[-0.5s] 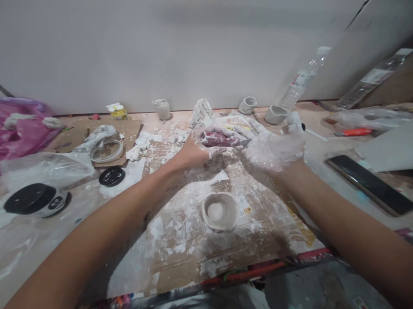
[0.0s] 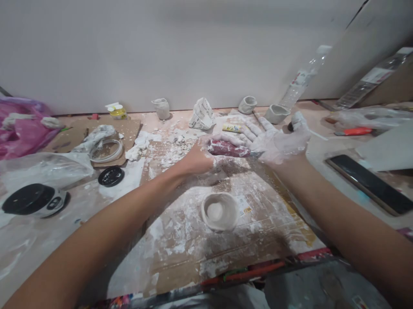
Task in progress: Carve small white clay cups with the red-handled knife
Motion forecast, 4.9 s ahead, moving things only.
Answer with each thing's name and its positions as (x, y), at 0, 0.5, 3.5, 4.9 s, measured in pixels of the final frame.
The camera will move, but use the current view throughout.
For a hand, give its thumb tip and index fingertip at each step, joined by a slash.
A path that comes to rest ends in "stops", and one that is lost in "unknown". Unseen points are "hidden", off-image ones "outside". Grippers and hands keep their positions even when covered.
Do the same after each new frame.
red-handled knife: (232, 149) (238, 153) (211, 135) (213, 126)
left hand: (240, 164)/(238, 151) (247, 168)/(243, 155) (225, 148)/(220, 135) (221, 142)/(221, 131)

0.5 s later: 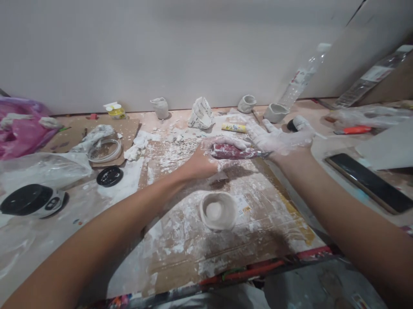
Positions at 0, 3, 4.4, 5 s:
red-handled knife: (236, 152) (209, 134) (210, 125) (233, 124)
left hand: (245, 167)/(242, 154) (223, 147)/(219, 135) (219, 141)/(219, 130) (229, 140)/(240, 127)
right hand: (298, 115)/(280, 102) (287, 111)/(233, 117) (243, 150)/(244, 149) (250, 156)/(247, 158)

